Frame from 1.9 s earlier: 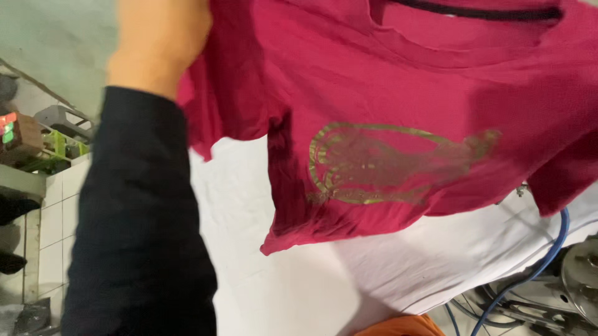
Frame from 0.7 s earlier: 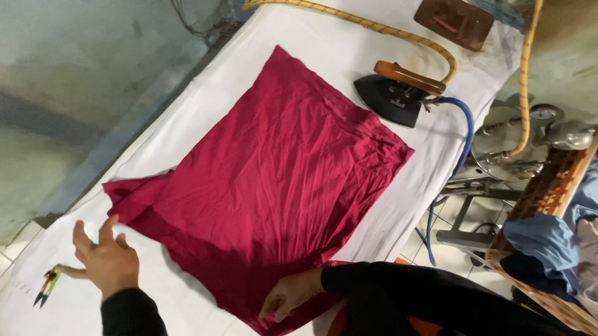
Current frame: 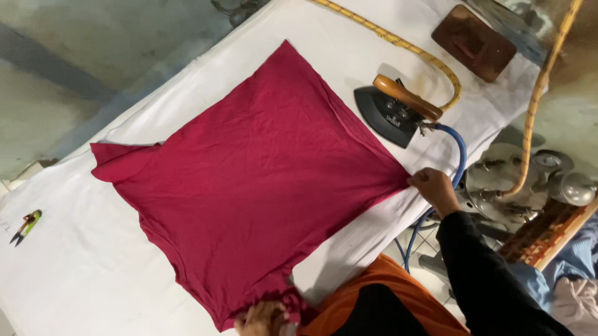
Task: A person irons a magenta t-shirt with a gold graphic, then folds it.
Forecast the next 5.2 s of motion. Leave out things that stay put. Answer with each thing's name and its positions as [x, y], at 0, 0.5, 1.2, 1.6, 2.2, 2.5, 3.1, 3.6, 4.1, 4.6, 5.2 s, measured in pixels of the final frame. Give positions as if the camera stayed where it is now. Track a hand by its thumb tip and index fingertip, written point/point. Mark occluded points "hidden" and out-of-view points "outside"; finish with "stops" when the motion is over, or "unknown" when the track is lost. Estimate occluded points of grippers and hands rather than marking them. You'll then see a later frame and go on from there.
magenta t-shirt with gold graphic: [257, 182] [259, 187] [261, 194] [267, 174] [257, 182] [249, 184] [222, 182] [239, 172] [244, 176] [249, 170] [253, 174]
black steam iron with wooden handle: [394, 112] [387, 107] [411, 93] stops
right hand: [410, 185]/[414, 187] [416, 118]/[423, 96] [364, 169]/[363, 144] [336, 159]/[331, 139] [214, 133]/[209, 130] [123, 165]/[115, 149] [115, 144]/[101, 132] [288, 51]/[293, 43] [265, 74]/[268, 61] [281, 95]/[278, 68] [358, 168]/[361, 142]

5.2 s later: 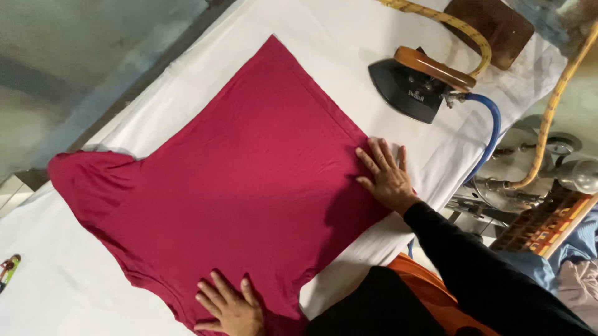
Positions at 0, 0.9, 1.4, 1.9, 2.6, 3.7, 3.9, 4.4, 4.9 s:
black steam iron with wooden handle: [416, 86] [416, 86] [416, 86] [416, 86] [416, 86] [416, 86] [414, 86] [364, 111] [275, 80]
left hand: [246, 285]/[212, 281] [384, 181]/[370, 149] [377, 172]/[369, 144] [397, 175]/[373, 141] [166, 295]/[137, 304] [338, 195]/[315, 169] [338, 195]/[315, 169] [293, 191]/[286, 173] [210, 157]/[188, 140]
right hand: [355, 185]/[357, 155] [388, 185]/[394, 180] [386, 179]/[391, 172] [397, 229]/[402, 197] [324, 170]/[321, 142] [393, 117]/[402, 86] [427, 88]/[431, 62] [367, 119]/[360, 77] [264, 73]/[268, 67]

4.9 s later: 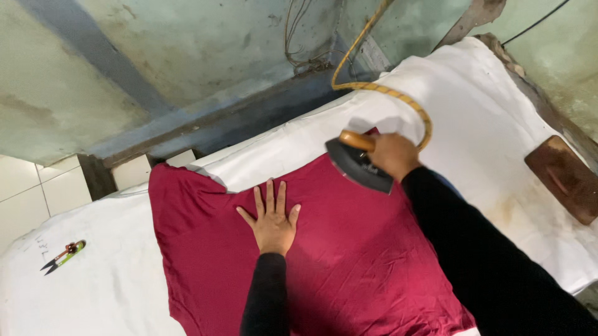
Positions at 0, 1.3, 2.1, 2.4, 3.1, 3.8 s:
black steam iron with wooden handle: [362, 161] [251, 236] [355, 219] [239, 263] [376, 255] [322, 277]
left hand: [298, 210]/[284, 188] [165, 318]/[162, 319] [166, 315]/[163, 313] outside outside outside
right hand: [370, 156]/[372, 152] [224, 266]/[229, 261] [342, 259]/[343, 238] [204, 313]/[208, 296] [375, 295]/[378, 273] outside/[304, 312]

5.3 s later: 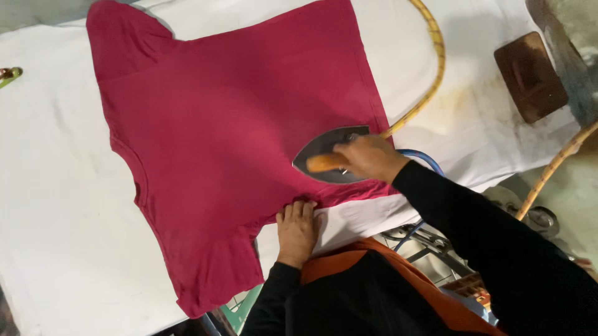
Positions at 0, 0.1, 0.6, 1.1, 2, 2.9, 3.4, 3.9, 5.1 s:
black steam iron with wooden handle: [335, 157] [341, 173] [368, 189] [265, 211] [321, 158] [450, 133] [449, 127] [460, 129] [460, 129]
left hand: [321, 220]/[314, 209] [313, 226]/[310, 216] [241, 271]/[237, 261] [199, 301]/[181, 312] [177, 211]/[148, 198] [459, 162]/[476, 119] [476, 143]/[494, 100] [217, 181]/[182, 172] [130, 292]/[155, 290]
right hand: [345, 171]/[343, 155] [357, 189]/[351, 181] [382, 207]/[373, 190] [263, 230]/[258, 216] [318, 163]/[330, 151] [478, 123]/[482, 108] [478, 107]/[488, 89] [407, 148]/[415, 122] [414, 151]/[407, 145]

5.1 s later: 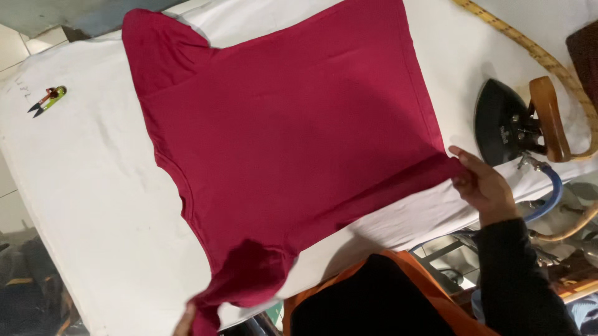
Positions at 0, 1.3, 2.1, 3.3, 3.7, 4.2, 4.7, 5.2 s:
magenta t-shirt with gold graphic: [285, 135] [269, 116] [269, 123] [278, 110] [286, 107] [289, 108] [296, 108] [298, 109]
left hand: [176, 301]/[197, 297] [218, 233]/[195, 218] [219, 198]/[194, 186] [176, 178]/[172, 170] [223, 180]/[196, 163] [330, 143]/[323, 130] [366, 145]/[364, 117] [393, 151]/[386, 113]
right hand: [461, 161]/[453, 154] [379, 140]/[387, 116] [239, 105]/[244, 98] [238, 177]/[228, 146] [248, 171]/[238, 142] [409, 111]/[411, 103] [397, 130]/[402, 104] [406, 129]/[416, 101]

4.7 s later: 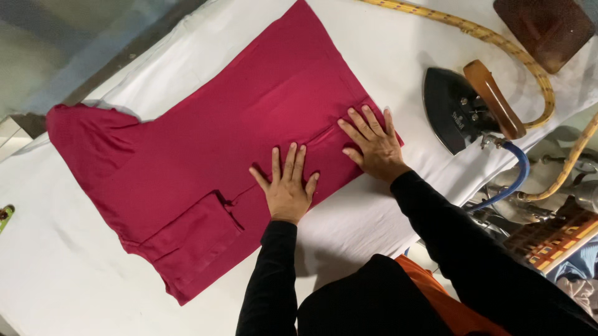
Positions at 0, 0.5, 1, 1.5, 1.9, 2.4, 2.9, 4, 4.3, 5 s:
black steam iron with wooden handle: [467, 107] [467, 107] [467, 107] [460, 102] [364, 160] [282, 188] [435, 87] [337, 202] [337, 202] hidden
left hand: [316, 177]/[304, 151] [345, 173]/[326, 139] [347, 166]/[327, 137] [320, 143]/[321, 136] [242, 202]/[235, 198] [209, 215]/[200, 202] [339, 221]/[316, 194] [221, 277]/[180, 279] [215, 285]/[175, 285] [119, 238]/[103, 222]
right hand: [343, 151]/[339, 125] [351, 148]/[352, 117] [469, 115]/[501, 84] [480, 115]/[493, 81] [376, 181]/[363, 157] [294, 208]/[286, 194] [441, 92]/[447, 72] [375, 129]/[378, 111] [348, 161]/[350, 130] [278, 58]/[259, 45]

